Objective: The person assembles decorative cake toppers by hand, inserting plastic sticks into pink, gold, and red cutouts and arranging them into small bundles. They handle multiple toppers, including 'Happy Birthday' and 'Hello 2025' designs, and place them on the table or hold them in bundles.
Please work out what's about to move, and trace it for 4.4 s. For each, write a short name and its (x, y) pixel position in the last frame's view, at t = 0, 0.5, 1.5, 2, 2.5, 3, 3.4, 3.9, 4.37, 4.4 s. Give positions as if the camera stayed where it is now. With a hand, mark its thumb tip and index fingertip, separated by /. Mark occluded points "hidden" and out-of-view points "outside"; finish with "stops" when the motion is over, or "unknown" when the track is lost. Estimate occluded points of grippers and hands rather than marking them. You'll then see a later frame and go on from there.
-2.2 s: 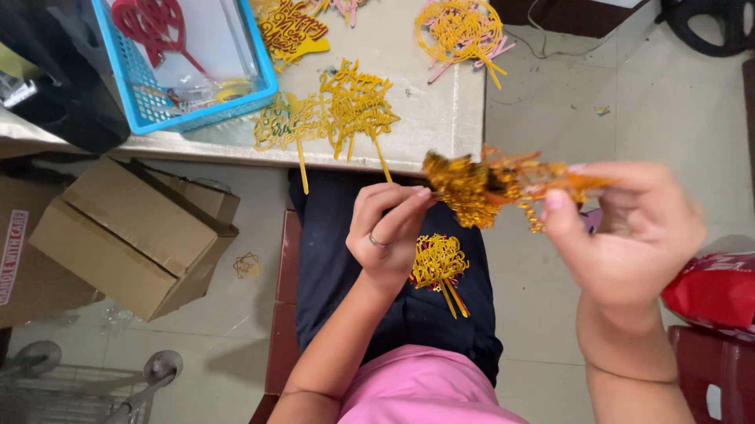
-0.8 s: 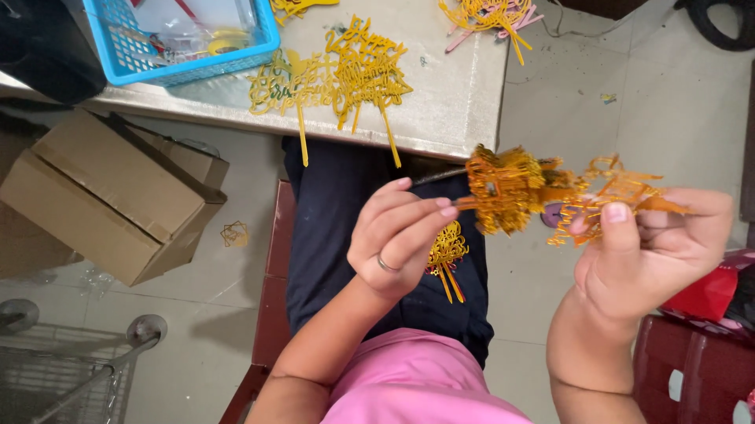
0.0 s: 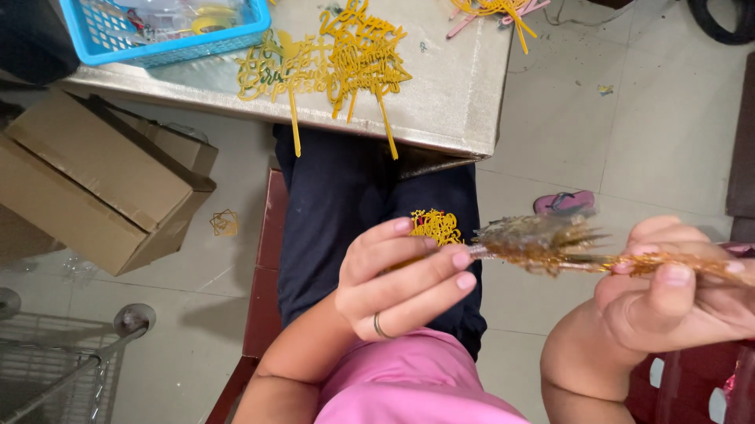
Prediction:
bundle of gold cake toppers: (533, 241) (535, 246) (523, 209) (523, 220) (523, 233) (519, 230) (518, 229) (511, 232) (512, 240) (511, 242)
gold Merry Christmas cake topper: (661, 264) (671, 289) (615, 240) (609, 237) (587, 247) (584, 238) (566, 246) (559, 250) (566, 246) (565, 246)
left hand: (454, 258)/(468, 273) (457, 254)/(484, 272) (457, 222)/(475, 219) (457, 230)/(419, 229) (456, 247)/(407, 237) (442, 252)/(409, 252) (454, 252)/(403, 262) (453, 253)/(399, 263) (453, 247)/(390, 262) (455, 249)/(390, 263)
right hand: (676, 262)/(711, 249) (679, 288)/(722, 279) (629, 245)/(669, 247) (594, 240)/(667, 225) (587, 253)/(606, 254) (589, 242)/(595, 234) (577, 241)/(587, 228) (576, 245)/(589, 230) (580, 242)/(592, 224) (579, 242)/(592, 225)

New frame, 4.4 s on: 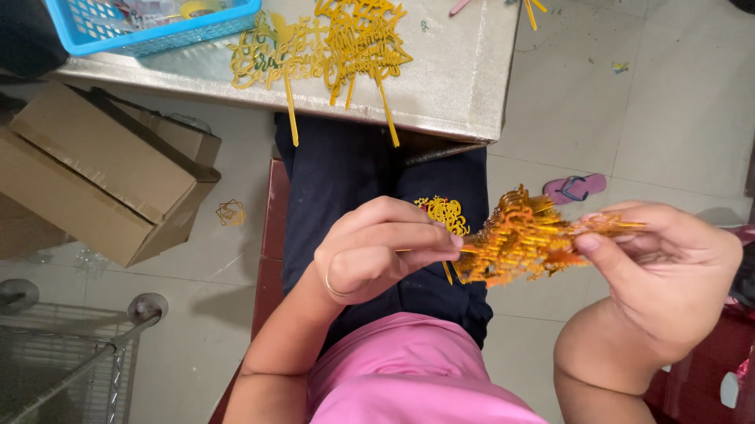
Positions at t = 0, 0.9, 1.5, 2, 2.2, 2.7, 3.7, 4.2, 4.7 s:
bundle of gold cake toppers: (517, 238) (528, 244) (519, 241) (518, 284) (520, 290) (519, 285) (507, 247) (484, 254) (488, 245)
gold Merry Christmas cake topper: (573, 239) (592, 251) hidden hidden hidden hidden hidden hidden hidden
left hand: (457, 247)/(389, 264) (461, 262)/(387, 280) (445, 279)/(391, 220) (443, 279)/(431, 262) (446, 290)/(437, 271) (447, 291)/(439, 270) (404, 251)/(363, 194) (385, 232)/(360, 215) (417, 224)/(409, 206)
right hand: (589, 235)/(602, 217) (579, 259)/(613, 239) (561, 268)/(599, 260) (549, 332)/(578, 306) (550, 336)/(583, 308) (554, 327)/(578, 298) (508, 263)/(561, 272) (482, 270)/(521, 279) (485, 252)/(504, 250)

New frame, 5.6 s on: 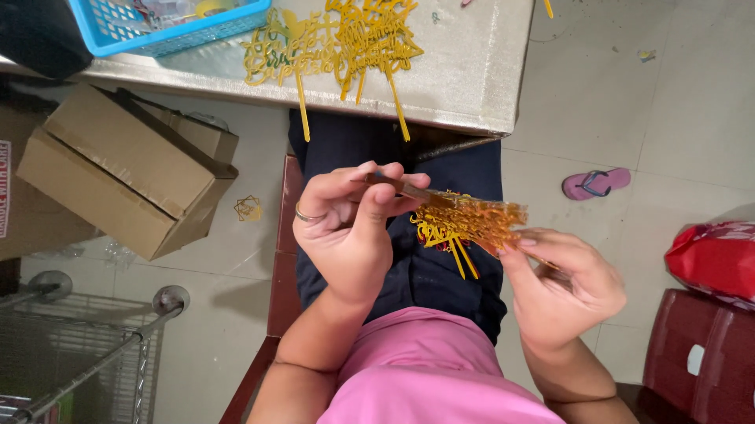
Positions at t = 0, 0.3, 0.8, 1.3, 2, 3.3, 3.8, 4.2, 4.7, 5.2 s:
bundle of gold cake toppers: (481, 220) (480, 218) (468, 205) (462, 200) (474, 196) (484, 186) (472, 189) (474, 197) (472, 189) (473, 185)
left hand: (385, 189)/(369, 173) (388, 186)/(373, 169) (404, 181)/(360, 152) (390, 176)/(351, 157) (456, 226)/(372, 142) (440, 231)/(361, 132) (438, 231)/(366, 135) (485, 260)/(375, 156) (499, 239)/(423, 156) (462, 228)/(434, 157)
right hand: (505, 242)/(529, 243) (504, 237)/(526, 228) (495, 222)/(562, 189) (452, 259)/(453, 241) (465, 213)/(454, 204) (532, 189)/(541, 202) (523, 214)/(508, 206) (485, 245)/(486, 230) (512, 228)/(476, 208) (512, 211)/(491, 206)

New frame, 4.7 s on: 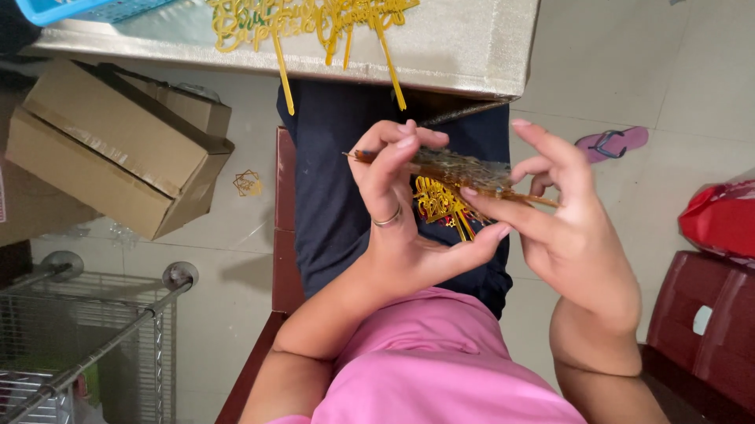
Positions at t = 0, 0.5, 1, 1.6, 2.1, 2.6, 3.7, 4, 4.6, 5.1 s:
bundle of gold cake toppers: (470, 173) (471, 167) (465, 165) (480, 181) (501, 190) (495, 202) (489, 205) (487, 203) (485, 194) (474, 176)
left hand: (500, 227)/(411, 141) (460, 215)/(426, 139) (472, 221)/(352, 126) (481, 241)/(320, 132) (427, 221)/(360, 127) (393, 171)/(391, 112) (393, 177)/(372, 109) (390, 176)/(368, 108) (391, 170)/(375, 105) (385, 159)/(365, 95)
right hand: (515, 212)/(475, 192) (516, 193)/(492, 189) (514, 191)/(569, 192) (504, 212)/(526, 211) (506, 216)/(522, 214) (511, 235)/(527, 226) (488, 222)/(497, 220) (481, 217)/(489, 218) (461, 205)/(471, 201) (454, 194)/(468, 194)

